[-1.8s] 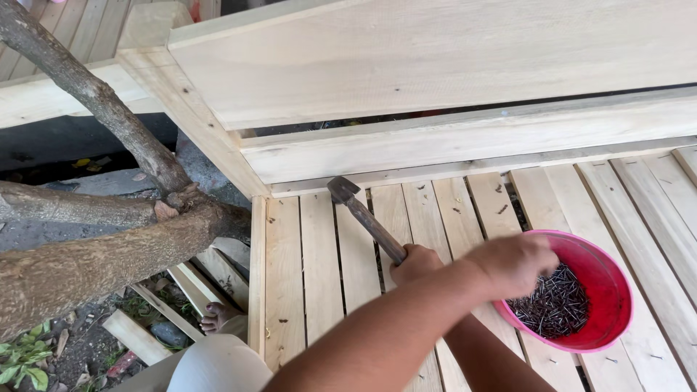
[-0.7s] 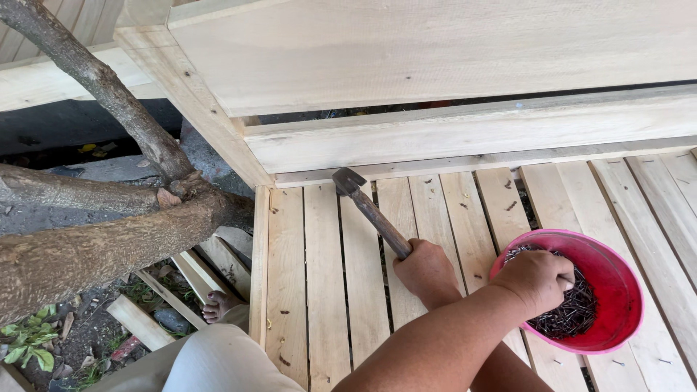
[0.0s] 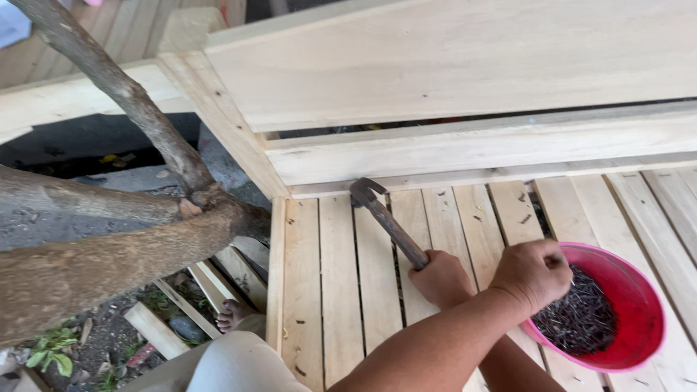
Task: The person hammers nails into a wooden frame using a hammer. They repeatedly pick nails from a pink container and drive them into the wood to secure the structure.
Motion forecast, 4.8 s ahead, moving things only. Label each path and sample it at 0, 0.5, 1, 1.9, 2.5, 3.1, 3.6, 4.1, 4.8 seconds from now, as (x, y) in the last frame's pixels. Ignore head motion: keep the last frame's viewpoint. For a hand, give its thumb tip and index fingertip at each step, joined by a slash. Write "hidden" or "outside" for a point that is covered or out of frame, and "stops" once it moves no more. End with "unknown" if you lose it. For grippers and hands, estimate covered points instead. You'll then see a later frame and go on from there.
claw hammer with wooden handle: (392, 229) (413, 234) (465, 236) (462, 243) (463, 242) (463, 244) (463, 245) (458, 246) (444, 240)
small metal nails: (572, 282) (453, 237) (371, 206) hidden hidden hidden hidden (368, 204) (377, 217)
left hand: (564, 266)/(564, 270) (369, 181)/(372, 185) (369, 202)/(370, 202) (378, 198)/(378, 199) (378, 208)/(378, 204) (380, 204)/(378, 200) (381, 209)/(381, 206) (365, 206)/(365, 202) (369, 213)/(374, 201)
right hand: (414, 270)/(416, 266) (420, 279)/(433, 272) (463, 285)/(478, 281) (462, 290)/(478, 288) (463, 288)/(477, 287) (463, 287)/(478, 287) (464, 292)/(481, 293) (461, 291)/(475, 291) (450, 288)/(462, 286)

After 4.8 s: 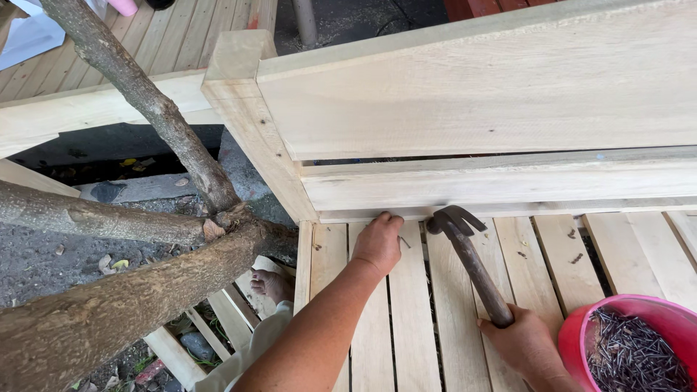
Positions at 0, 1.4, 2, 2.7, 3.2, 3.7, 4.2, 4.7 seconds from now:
claw hammer with wooden handle: (475, 269) (473, 271) (474, 274) (461, 273) (448, 272) (457, 271) (447, 267) (446, 261)
small metal nails: (404, 242) (393, 222) (396, 225) hidden hidden hidden hidden hidden
left hand: (395, 237)/(401, 225) (395, 223)/(396, 220) (399, 225)/(399, 222) (404, 228)/(402, 228) (402, 229)/(399, 229) (392, 269)/(395, 240) stops
right hand: (482, 322)/(493, 320) (480, 322)/(492, 316) (481, 326)/(495, 319) (461, 326)/(480, 327) (451, 322)/(469, 313) (454, 324)/(472, 323) (449, 316)/(467, 318) (448, 310)/(462, 310)

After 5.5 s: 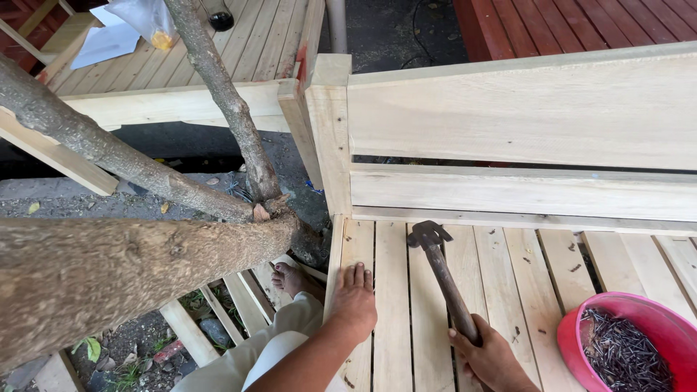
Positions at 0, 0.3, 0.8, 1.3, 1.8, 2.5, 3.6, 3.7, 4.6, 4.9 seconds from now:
claw hammer with wooden handle: (451, 292) (448, 289) (418, 286) (426, 295) (425, 307) (416, 304) (416, 307) (418, 305) (405, 307) (407, 307)
left hand: (361, 300)/(367, 268) (372, 298)/(370, 274) (368, 300)/(369, 269) (368, 301)/(370, 279) (367, 289)/(367, 269) (367, 296)/(368, 279) (366, 303)/(370, 273) (364, 303)/(369, 272) (364, 306)/(365, 282) (368, 302)/(368, 290)
right hand: (448, 332)/(456, 336) (441, 318)/(446, 326) (408, 309)/(415, 325) (416, 306)/(423, 328) (415, 307)/(418, 332) (400, 310)/(410, 329) (399, 310)/(408, 333) (401, 306)/(407, 327) (394, 330)/(404, 336) (398, 329)/(414, 335)

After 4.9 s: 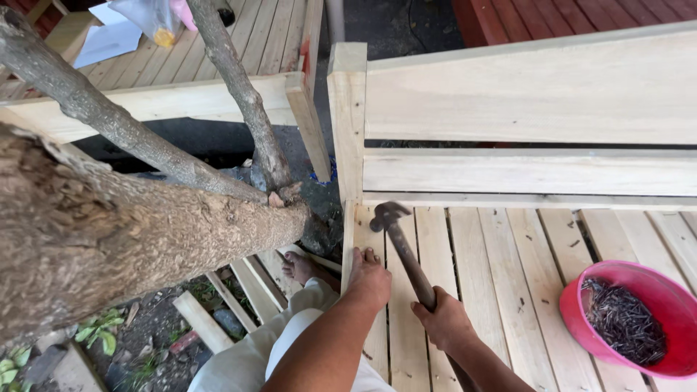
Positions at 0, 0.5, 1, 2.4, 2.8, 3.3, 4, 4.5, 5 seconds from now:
claw hammer with wooden handle: (418, 283) (420, 253) (420, 260) (423, 256) (424, 255) (422, 256) (423, 252) (424, 251) (447, 260)
left hand: (379, 282)/(377, 272) (379, 278)/(379, 271) (380, 278)/(380, 267) (375, 268)/(376, 261) (377, 263)/(376, 259) (376, 265)/(376, 259) (375, 264)/(376, 258) (374, 265)/(374, 261) (387, 273)/(389, 264)
right hand: (411, 303)/(425, 309) (415, 273)/(427, 275) (415, 276)/(430, 276) (413, 270)/(432, 277) (413, 268)/(429, 273) (411, 269)/(428, 275) (414, 267)/(431, 274) (413, 264)/(429, 273) (436, 272)/(448, 280)

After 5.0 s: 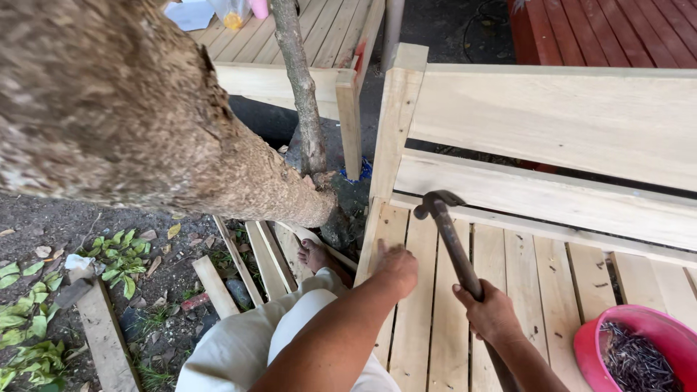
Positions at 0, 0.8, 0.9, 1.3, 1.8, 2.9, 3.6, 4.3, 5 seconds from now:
claw hammer with wooden handle: (465, 277) (469, 287) (471, 281) (466, 281) (473, 281) (468, 283) (478, 255) (472, 269) (470, 277)
left hand: (402, 278)/(404, 270) (409, 286)/(416, 267) (407, 285)/(415, 268) (410, 286)/(416, 271) (415, 291)/(419, 277) (415, 291)/(418, 275) (413, 289)/(415, 275) stops
right hand: (452, 285)/(462, 297) (461, 303)/(478, 315) (463, 296)/(479, 308) (453, 288)/(466, 301) (460, 289)/(471, 304) (457, 292)/(470, 304) (468, 272)/(478, 285) (461, 279)/(474, 285) (460, 283)/(471, 295)

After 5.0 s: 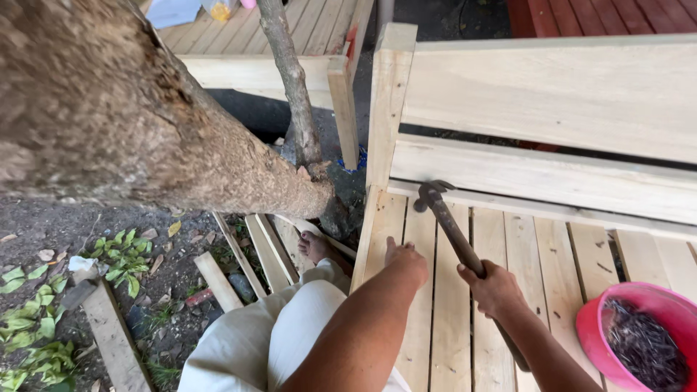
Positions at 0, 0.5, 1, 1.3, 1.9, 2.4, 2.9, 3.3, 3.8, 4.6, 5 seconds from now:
claw hammer with wooden handle: (469, 261) (468, 261) (501, 263) (506, 270) (501, 281) (492, 286) (487, 286) (495, 286) (501, 266) (515, 246) (502, 256)
left hand: (416, 272)/(416, 263) (409, 270)/(414, 254) (438, 284)/(435, 280) (446, 291)/(443, 281) (438, 291)/(454, 276) (433, 290)/(454, 275) (436, 292)/(454, 275) (434, 295)/(456, 279) (434, 291)/(456, 276) (437, 290)/(446, 280) (438, 289)/(447, 278)
right hand: (459, 268)/(470, 280) (457, 266)/(467, 280) (490, 270)/(501, 286) (496, 279)/(506, 294) (495, 295)/(510, 303) (487, 301)/(504, 310) (488, 304)/(507, 315) (489, 300)/(506, 312) (491, 272)/(509, 285) (509, 270)/(520, 284) (497, 272)/(509, 281)

